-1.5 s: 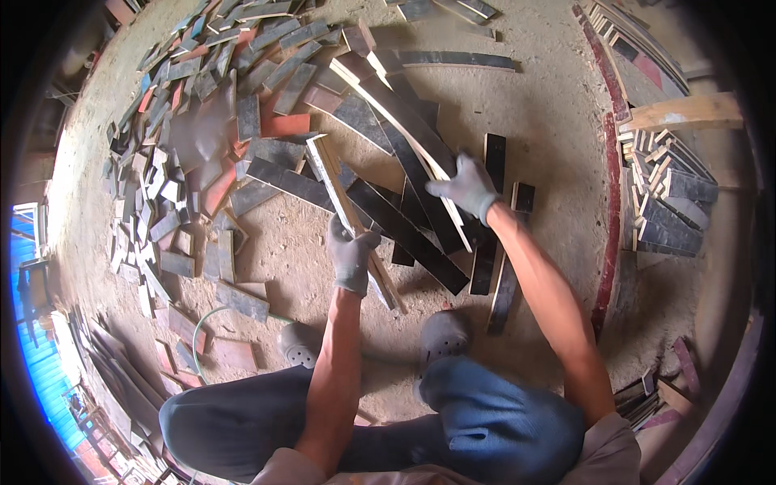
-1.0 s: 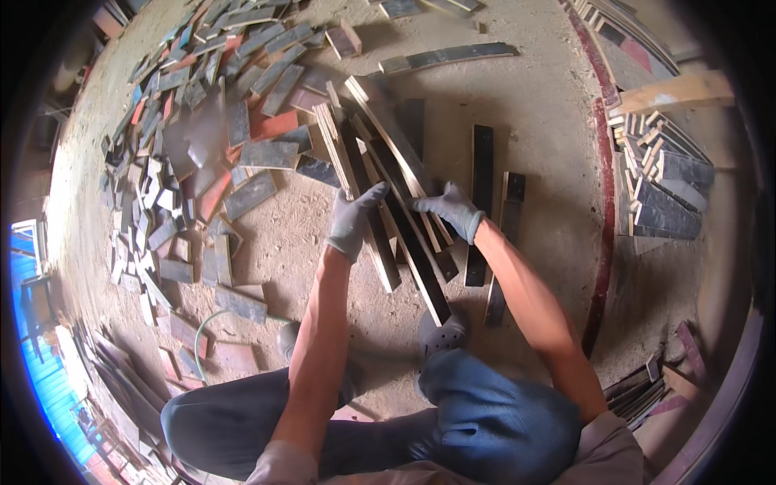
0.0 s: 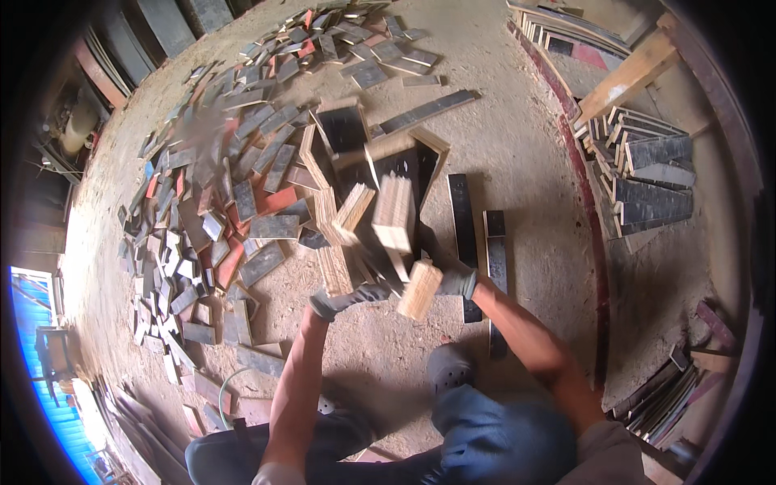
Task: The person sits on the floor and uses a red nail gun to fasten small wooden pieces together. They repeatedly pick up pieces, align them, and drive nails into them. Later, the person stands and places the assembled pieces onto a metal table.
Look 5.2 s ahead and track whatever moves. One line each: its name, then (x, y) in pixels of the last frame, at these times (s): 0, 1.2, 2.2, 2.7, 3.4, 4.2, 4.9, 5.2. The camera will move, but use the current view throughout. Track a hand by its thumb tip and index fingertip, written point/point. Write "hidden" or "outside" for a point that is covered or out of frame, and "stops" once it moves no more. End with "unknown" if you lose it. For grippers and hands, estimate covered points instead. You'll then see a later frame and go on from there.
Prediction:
bundle of black plywood strips: (376, 218) (602, 307) (659, 304) stops
pair of black plywood strips: (480, 257) (480, 257) (480, 257) (480, 257) (466, 235) (502, 246) (531, 248) (484, 181)
dark plywood strip: hidden (355, 265) (355, 265) (355, 265) (366, 254) (367, 137) (413, 110) (442, 210)
long dark plywood strip: (424, 112) (424, 112) (424, 112) (424, 112) (424, 112) (424, 112) (436, 115) (465, 232)
left hand: (350, 278)/(372, 272) (577, 328)/(578, 310) (553, 290)/(570, 265) (444, 260)/(412, 238) (343, 263)/(318, 260) (369, 125)/(372, 135) (392, 143)/(385, 119) (425, 209)/(451, 195)
right hand: (402, 293)/(404, 225) (575, 347)/(582, 326) (663, 361)/(665, 361) (496, 325)/(510, 293) (444, 277)/(470, 240) (485, 285)/(487, 272) (504, 282)/(511, 271) (507, 231)/(519, 206)

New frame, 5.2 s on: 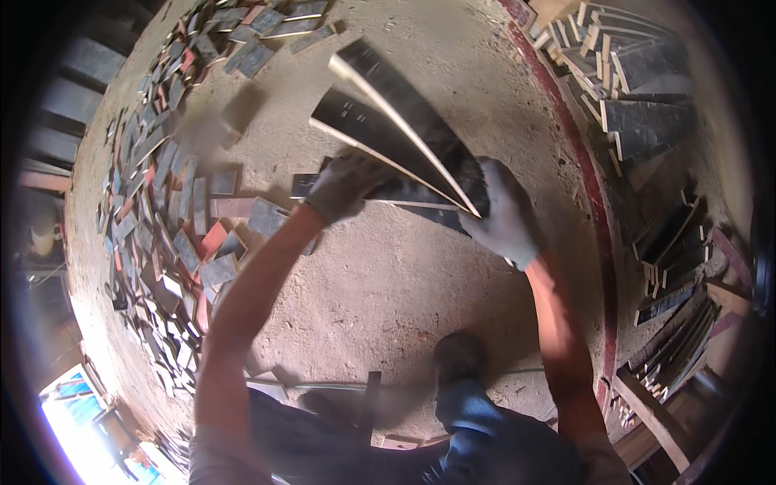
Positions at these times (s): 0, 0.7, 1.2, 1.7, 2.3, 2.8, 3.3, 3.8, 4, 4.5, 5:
pair of black plywood strips: (418, 148) (409, 225) (580, 261) (671, 265) (732, 335) hidden hidden hidden hidden hidden hidden
left hand: (364, 193)/(389, 166) (406, 259)/(399, 238) (552, 331)/(546, 258) (382, 298)/(379, 234) (274, 437)/(213, 369) unknown
right hand: (463, 209)/(474, 171) (403, 299)/(413, 255) (523, 334)/(562, 299) (667, 268)/(674, 273) (612, 453)/(626, 430) unknown

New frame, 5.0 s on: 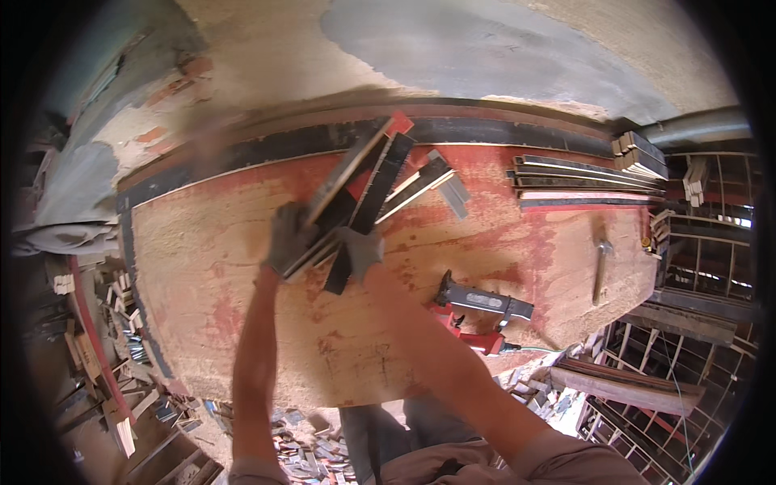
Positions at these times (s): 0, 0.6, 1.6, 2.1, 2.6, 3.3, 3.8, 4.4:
grey plywood strip: (339, 179) (327, 398) outside outside outside outside outside outside
black strip with red end block: (330, 315) (341, 428) outside outside outside outside outside outside
bunch of black strips with red tip: (346, 200) (322, 400) outside outside outside outside outside outside
left hand: (324, 219)/(312, 200) (373, 430)/(353, 405) outside outside outside outside outside outside
right hand: (346, 226)/(355, 219) (363, 412)/(349, 389) outside outside outside outside outside outside

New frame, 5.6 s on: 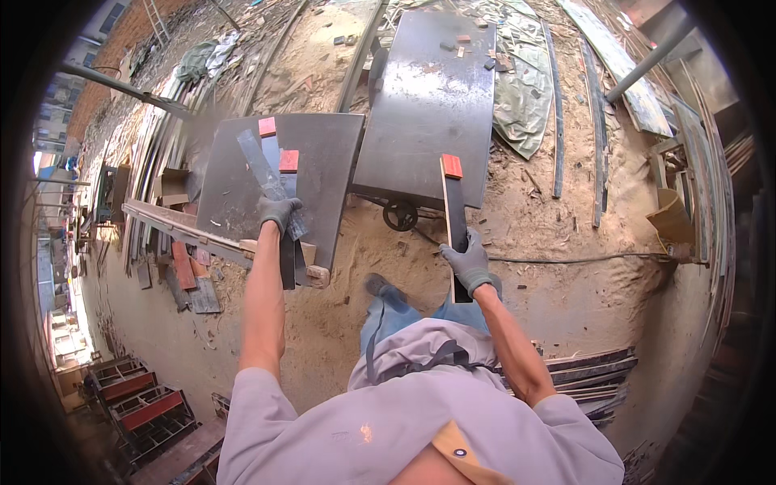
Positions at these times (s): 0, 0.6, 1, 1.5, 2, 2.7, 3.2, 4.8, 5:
grey plywood strip: (269, 182) (250, 162) (247, 169) stops
black strip with red end block: (456, 224) (384, 107) (359, 178) (348, 185) (361, 187) (362, 166) (346, 168) (342, 156) (343, 157)
black strip with red end block: (289, 218) (263, 187) (257, 185) stops
bunch of black strips with red tip: (274, 176) (256, 160) stops
left hand: (293, 203)/(276, 197) (275, 189)/(235, 173) (355, 215)/(358, 227) (332, 225)/(336, 237) (347, 233)/(350, 244) (351, 223)/(356, 222) (327, 214)/(326, 196) (338, 169)/(341, 170) (339, 168)/(341, 169)
right hand: (440, 245)/(461, 228) (378, 121)/(394, 104) (387, 192)/(399, 196) (430, 240)/(433, 243) (430, 226)/(433, 225) (344, 194)/(368, 172) (343, 187)/(346, 180) (331, 193)/(338, 207) (333, 193)/(339, 207)

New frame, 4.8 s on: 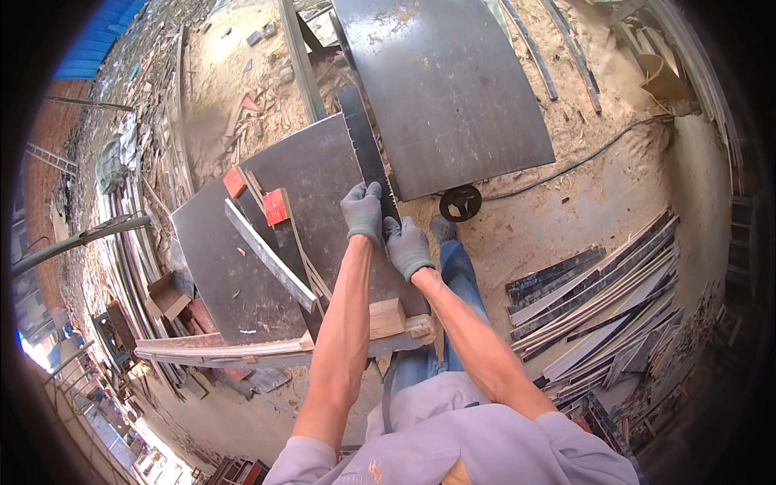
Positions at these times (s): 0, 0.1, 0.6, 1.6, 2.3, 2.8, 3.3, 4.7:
black strip with red end block: (370, 164) (371, 163) (370, 162) (367, 151) (366, 143) (364, 152) (402, 154) (388, 133)
left hand: (375, 182)/(376, 181) (376, 181)/(376, 179) (375, 179)/(377, 178) (374, 170)/(375, 171) (371, 156)/(371, 159) (369, 172)/(377, 171) (411, 172)/(420, 173) (395, 152)/(403, 153)
right hand: (386, 217)/(398, 227) (387, 215)/(399, 225) (387, 213)/(398, 224) (385, 204)/(397, 215) (382, 188)/(395, 199) (383, 207)/(395, 215) (419, 225)/(426, 187) (401, 201)/(405, 165)

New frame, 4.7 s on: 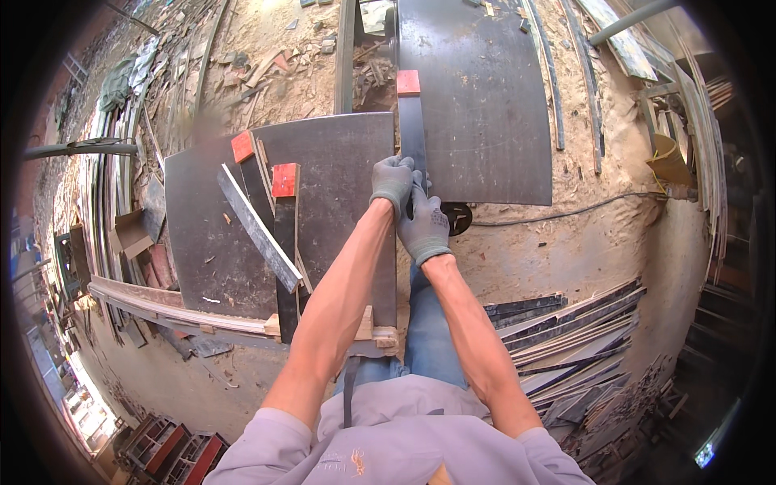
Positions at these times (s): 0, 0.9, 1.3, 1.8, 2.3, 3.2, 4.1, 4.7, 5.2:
black strip with red end block: (412, 139) (491, 129) (508, 141) stops
black strip with red end block: (286, 249) (286, 249) (289, 264) (358, 232) (426, 182) (417, 149) (412, 126) (438, 157) (424, 161)
left hand: (410, 159)/(417, 162) (322, 216)/(264, 207) (285, 239)/(253, 229) (347, 235)/(309, 215) (421, 193)/(421, 192) (415, 158)/(414, 157) (410, 135)/(409, 138) (446, 174)/(434, 172) (425, 175)/(420, 181)
right hand: (403, 207)/(416, 174) (476, 180)/(503, 160) (303, 275)/(317, 256) (366, 246)/(363, 248) (413, 252)/(437, 210) (406, 215)/(425, 172) (403, 184)/(416, 144) (429, 240)/(448, 197) (412, 233)/(434, 196)

